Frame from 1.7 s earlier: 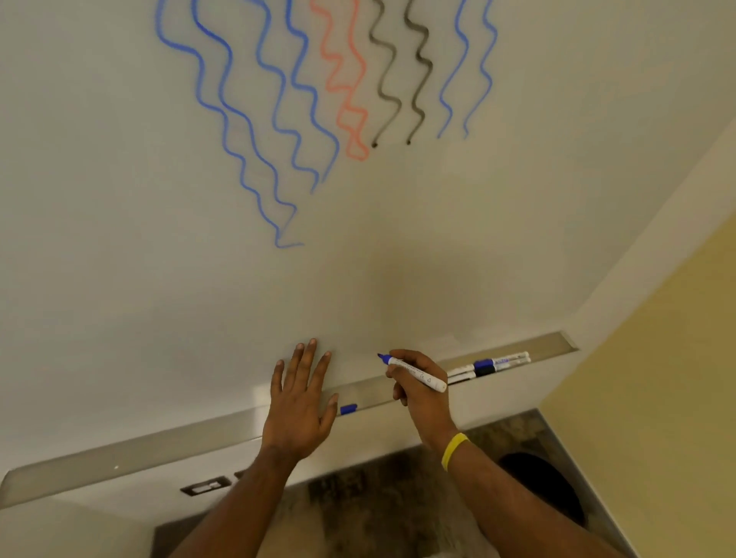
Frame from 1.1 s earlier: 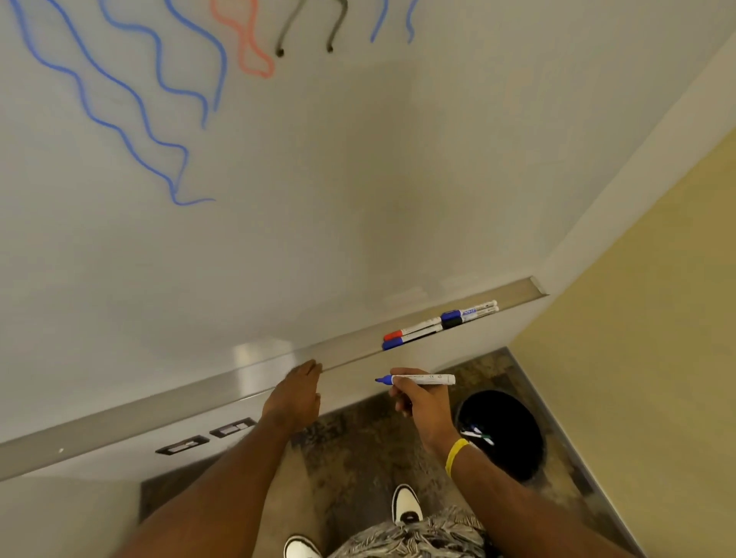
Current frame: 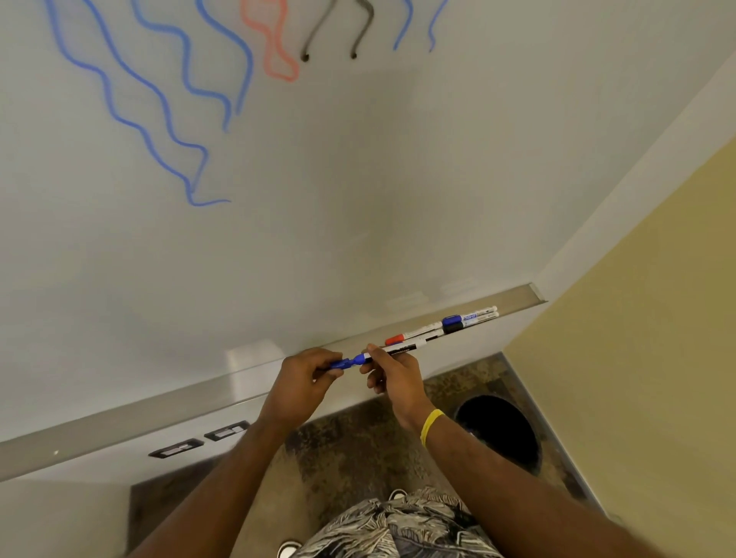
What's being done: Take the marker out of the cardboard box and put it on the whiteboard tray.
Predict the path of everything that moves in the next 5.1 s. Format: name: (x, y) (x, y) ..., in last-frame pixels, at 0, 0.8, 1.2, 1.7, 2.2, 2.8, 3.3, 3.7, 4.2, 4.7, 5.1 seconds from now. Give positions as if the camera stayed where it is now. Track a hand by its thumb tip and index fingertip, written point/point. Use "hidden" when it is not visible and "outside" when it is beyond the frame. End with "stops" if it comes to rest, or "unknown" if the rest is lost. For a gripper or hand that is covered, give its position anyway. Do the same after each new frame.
blue marker with black label: (389, 351) (379, 345) (392, 338) (404, 335) (417, 328) (412, 325) (413, 326) (413, 326) (413, 326) (413, 326) hidden
blue marker cap: (339, 365) (349, 355) (363, 343) (377, 342) (398, 332) (394, 330) (392, 332) (392, 332) (392, 332) (392, 332) hidden
left hand: (340, 369)/(343, 355) (339, 356)/(346, 343) (350, 343)/(359, 335) (372, 341)/(376, 339) (374, 342)/(369, 337) (366, 372)/(358, 365) (369, 373)/(352, 355) (336, 437)/(289, 397) outside/(156, 534) outside outside
right hand: (372, 346)/(362, 358) (364, 338)/(353, 353) (376, 331)/(366, 345) (398, 349)/(402, 344) (411, 331)/(401, 321) (411, 334)/(399, 322) (406, 345)/(402, 323) (370, 413)/(361, 357) (285, 522)/(274, 433) outside outside

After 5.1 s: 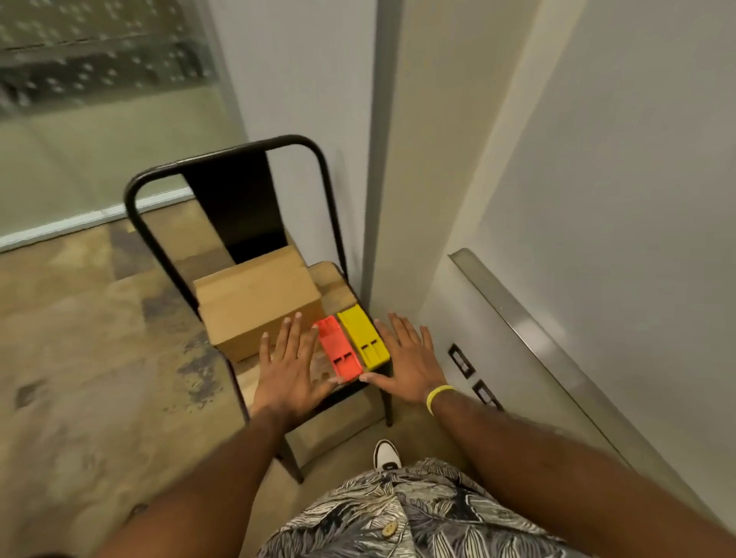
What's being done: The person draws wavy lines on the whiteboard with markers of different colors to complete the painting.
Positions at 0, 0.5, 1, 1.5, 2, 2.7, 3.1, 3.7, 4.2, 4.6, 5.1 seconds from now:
cardboard box: (260, 303) (260, 303) (272, 307) (275, 318) (273, 315) (271, 306) (269, 309) (263, 310) (277, 310) (272, 310) (266, 300)
left hand: (338, 371)/(307, 327) (264, 337)/(213, 310) (208, 304)/(187, 299) (240, 343)/(222, 330) (256, 323)/(217, 294) (268, 306)/(207, 267) (243, 303)/(199, 275) (170, 321)/(170, 312) (196, 329)/(196, 319) (217, 319)/(216, 305) (215, 301)/(201, 259)
right hand: (359, 372)/(376, 315) (305, 321)/(311, 266) (310, 272)/(308, 270) (319, 310)/(325, 290) (297, 309)/(297, 279) (273, 307)/(287, 263) (278, 298)/(291, 258) (277, 291)/(289, 257) (334, 264)/(325, 248) (290, 284)/(288, 285) (274, 319)/(263, 301)

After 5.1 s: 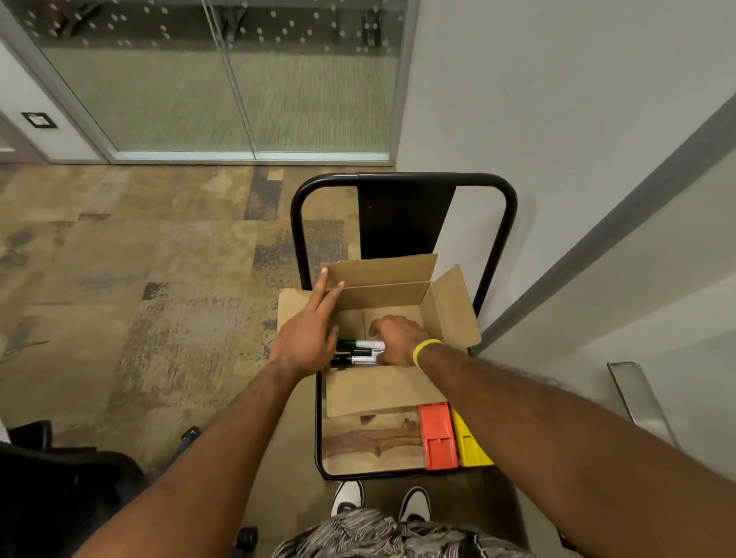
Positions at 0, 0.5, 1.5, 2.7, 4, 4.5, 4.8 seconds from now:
green-capped marker: (365, 344) (361, 346) (376, 321) (361, 379) (312, 366) (315, 362) (331, 361)
black-capped marker: (368, 352) (364, 351) (379, 332) (344, 391) (292, 369) (294, 371) (313, 373)
pair of blue and black markers: (359, 360) (359, 360) (359, 360) hidden (365, 356) (373, 345) (391, 342)
left hand: (333, 328)/(337, 279) (334, 320)/(332, 275) (332, 321)/(331, 294) (360, 340)/(371, 330) (304, 338)/(313, 325) (307, 333)/(316, 318) (323, 330)/(333, 315)
right hand: (380, 361)/(374, 333) (369, 368)/(361, 336) (364, 337)/(379, 332) (341, 376)/(341, 370) (370, 365)/(367, 349) (373, 356)/(373, 339) (379, 351)/(386, 338)

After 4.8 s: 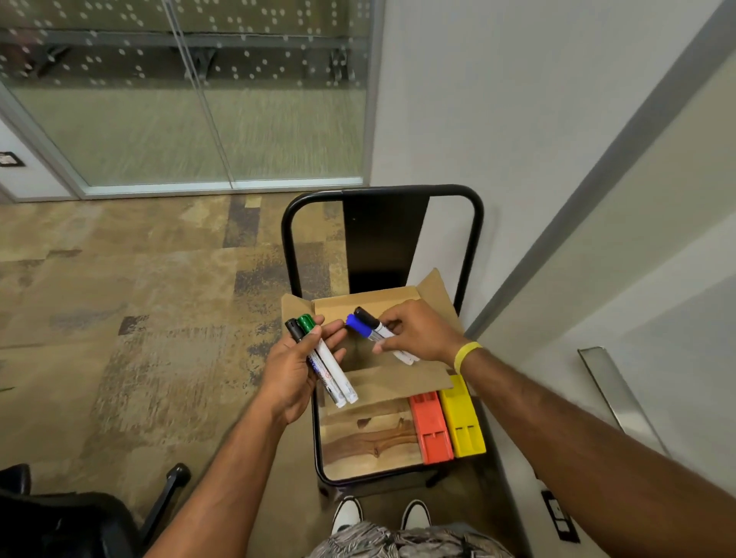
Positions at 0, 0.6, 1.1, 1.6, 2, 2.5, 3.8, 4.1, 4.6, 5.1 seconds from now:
green-capped marker: (329, 359) (414, 400) (503, 471) outside outside outside outside outside outside outside
black-capped marker: (316, 364) (404, 401) (498, 468) outside outside outside outside outside outside outside
pair of blue and black markers: (383, 337) (437, 399) (530, 481) outside outside outside outside outside outside outside
left hand: (319, 332)/(327, 318) (415, 366)/(426, 365) (526, 447)/(533, 451) outside outside outside outside outside outside outside
right hand: (372, 349)/(377, 337) (423, 395)/(423, 385) (525, 473)/(524, 464) outside outside outside outside outside outside outside

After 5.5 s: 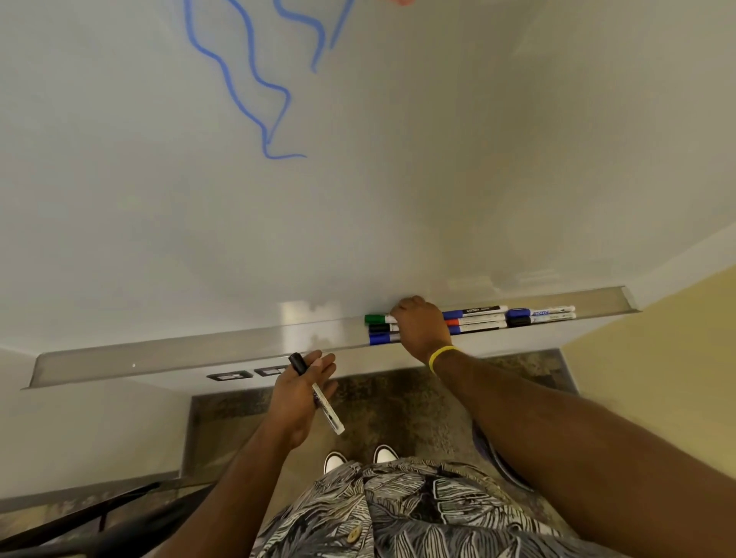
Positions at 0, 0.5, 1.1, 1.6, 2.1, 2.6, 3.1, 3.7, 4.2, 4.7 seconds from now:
black-capped marker: (317, 394) (323, 384) (331, 351) (336, 339) (327, 341) (327, 346) (330, 348) (330, 348) (330, 348) hidden
left hand: (322, 365)/(323, 356) (326, 356)/(328, 348) (308, 348)/(320, 349) (280, 368)/(289, 368) (275, 372)/(284, 371) (293, 367)/(292, 365) (293, 443)/(239, 407) outside outside outside
right hand: (402, 323)/(396, 314) (382, 333)/(383, 332) (336, 354)/(339, 349) (344, 339)/(340, 336) (336, 341)/(335, 338) (339, 346)/(334, 330) (307, 421)/(293, 356) (241, 557)/(200, 485) outside outside

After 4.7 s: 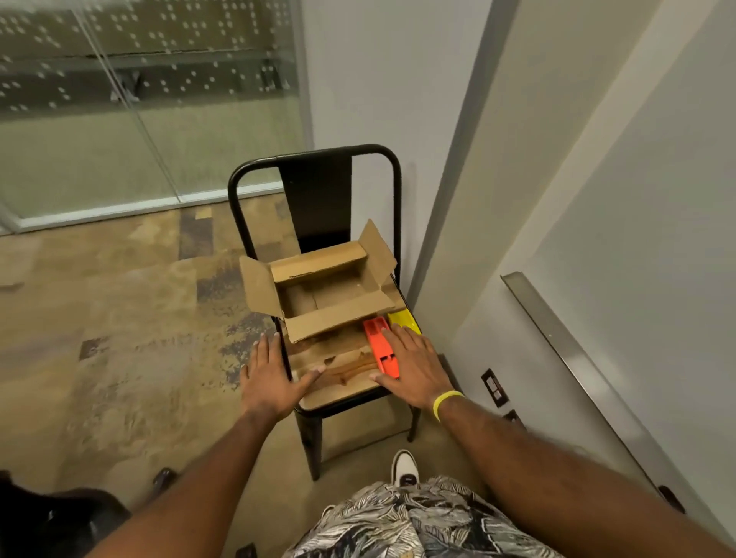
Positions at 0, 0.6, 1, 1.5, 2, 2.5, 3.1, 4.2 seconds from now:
left hand: (320, 364)/(273, 332) (302, 318)/(252, 306) (297, 311)/(251, 287) (305, 289)/(289, 280) (305, 300)/(291, 257) (303, 294)/(273, 237) (296, 255)/(285, 258) (354, 297)/(324, 263)
right hand: (370, 372)/(386, 323) (347, 280)/(351, 269) (324, 282)/(325, 249) (314, 260)/(312, 224) (336, 241)/(341, 202) (357, 298)/(358, 268) (361, 264)/(367, 241) (369, 301)/(381, 263)

